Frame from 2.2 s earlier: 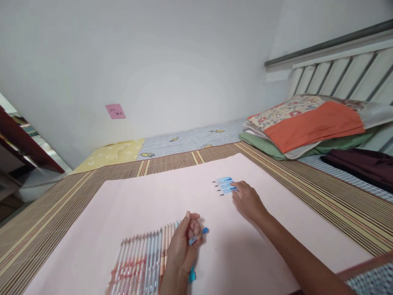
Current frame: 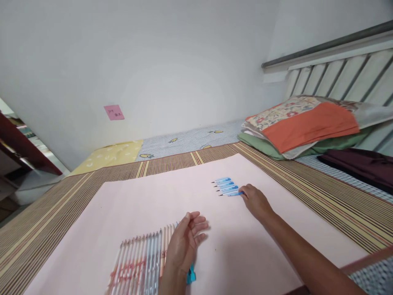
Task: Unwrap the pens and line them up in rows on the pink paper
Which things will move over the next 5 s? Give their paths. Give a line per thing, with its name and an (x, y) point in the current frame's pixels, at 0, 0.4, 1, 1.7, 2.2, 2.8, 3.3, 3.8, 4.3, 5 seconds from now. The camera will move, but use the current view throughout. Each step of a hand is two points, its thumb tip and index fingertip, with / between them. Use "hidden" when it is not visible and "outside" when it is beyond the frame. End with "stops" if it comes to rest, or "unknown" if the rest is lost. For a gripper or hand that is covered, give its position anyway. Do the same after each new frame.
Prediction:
left hand: (190, 213)/(198, 214) (190, 213)/(198, 214) (192, 213)/(199, 215) (193, 213)/(200, 215) (193, 214)/(200, 215) (202, 215)/(209, 220) (230, 247)/(232, 246) (230, 250)/(232, 252) (229, 252)/(230, 252) (148, 212)/(153, 212)
right hand: (242, 193)/(239, 194) (241, 193)/(238, 194) (237, 193)/(235, 196) (237, 193)/(234, 196) (237, 192)/(234, 195) (254, 191)/(250, 190) (244, 198)/(238, 200) (292, 213)/(291, 206) (309, 220)/(309, 216) (222, 236)/(214, 224)

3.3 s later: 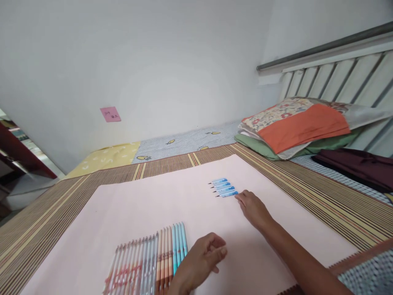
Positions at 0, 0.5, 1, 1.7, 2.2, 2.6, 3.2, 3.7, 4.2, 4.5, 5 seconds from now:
light blue pen body with refill: (183, 234) (183, 234) (183, 234) (183, 234) (186, 237) (191, 225) (201, 232) (194, 232) (197, 233) (199, 233) (201, 226)
turquoise pen cap: (185, 252) (185, 252) (185, 252) (185, 252) (194, 271) (208, 234) (224, 210) (214, 208) stops
left hand: (227, 249)/(229, 248) (227, 252)/(228, 254) (225, 254)/(227, 254) (144, 216)/(149, 215) (154, 217)/(156, 215) (165, 216)/(168, 217) (193, 224)/(198, 231) (203, 226)/(201, 231) (203, 229)/(203, 238) (197, 225)/(205, 240) (197, 225)/(200, 234)
right hand: (240, 199)/(235, 201) (287, 213)/(287, 206) (304, 219)/(304, 215) (218, 238)/(211, 226) (202, 276)/(192, 264) (213, 235)/(212, 235) (217, 203)/(219, 211) (201, 216)/(198, 224) (200, 215)/(196, 223) (204, 214)/(198, 221) (207, 212)/(199, 218)

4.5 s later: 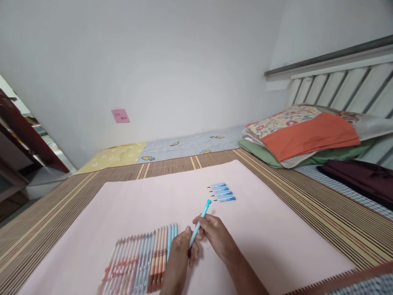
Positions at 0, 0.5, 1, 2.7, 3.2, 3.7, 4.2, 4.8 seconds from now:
light blue pen body with refill: (194, 234) (196, 227) (192, 229) (186, 218) (209, 221) (201, 229) (196, 230) (225, 203)
turquoise pen cap: (206, 209) (207, 209) (210, 209) (188, 236) (197, 245) (198, 245) (198, 246) (190, 246)
left hand: (192, 226)/(199, 241) (192, 226)/(194, 235) (193, 228)/(193, 233) (180, 223)/(184, 236) (194, 230)/(196, 237) (196, 232)/(196, 232) (196, 232)/(197, 227) (185, 225)/(191, 222)
right hand: (199, 216)/(193, 223) (202, 215)/(195, 220) (202, 214)/(196, 217) (185, 239)/(188, 263) (220, 207)/(219, 214) (209, 221)/(205, 218) (208, 230)/(204, 234) (233, 203)/(229, 203)

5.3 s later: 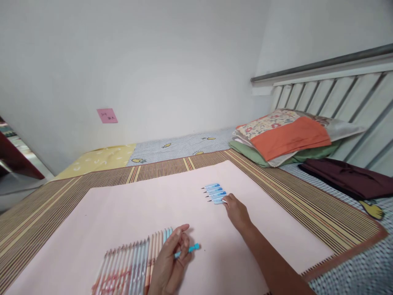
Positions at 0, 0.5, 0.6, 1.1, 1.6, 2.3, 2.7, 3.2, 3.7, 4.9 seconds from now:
light blue pen body with refill: (219, 202) (219, 202) (219, 202) (219, 202) (220, 202) (224, 209) (221, 203) (213, 203) (221, 203) (219, 204)
right hand: (225, 202)/(223, 202) (226, 202)/(222, 202) (226, 202)/(222, 202) (225, 202)/(222, 201) (226, 203)/(222, 201) (226, 200)/(228, 205) (230, 204)/(229, 203) (215, 211)/(212, 210) (225, 212)/(223, 211) (233, 208)/(232, 203)

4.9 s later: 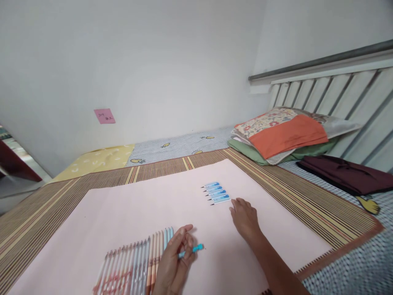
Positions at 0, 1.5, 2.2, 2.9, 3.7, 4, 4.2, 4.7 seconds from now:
turquoise pen cap: (194, 250) (187, 241) (221, 207) (222, 207) (226, 203) stops
left hand: (185, 228)/(190, 227) (177, 223)/(189, 225) (178, 223)/(191, 225) (181, 224)/(192, 226) (183, 224)/(193, 226) stops
right hand: (233, 206)/(231, 201) (191, 243)/(185, 244) (227, 205)/(221, 206) (224, 207)/(223, 205) (225, 211)/(222, 209) (225, 212)/(222, 208) (224, 212)/(222, 209) (229, 211)/(228, 209)

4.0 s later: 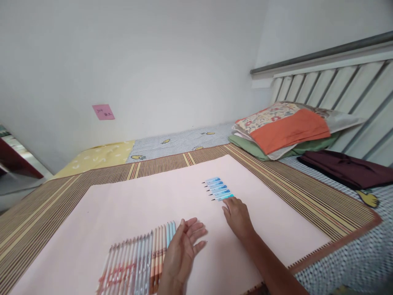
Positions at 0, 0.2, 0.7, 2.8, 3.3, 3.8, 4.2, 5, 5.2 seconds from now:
light blue pen with turquoise cap: (174, 228) (174, 228) (174, 228) (174, 228) (174, 228) (174, 228) (174, 228) (202, 220) (205, 217)

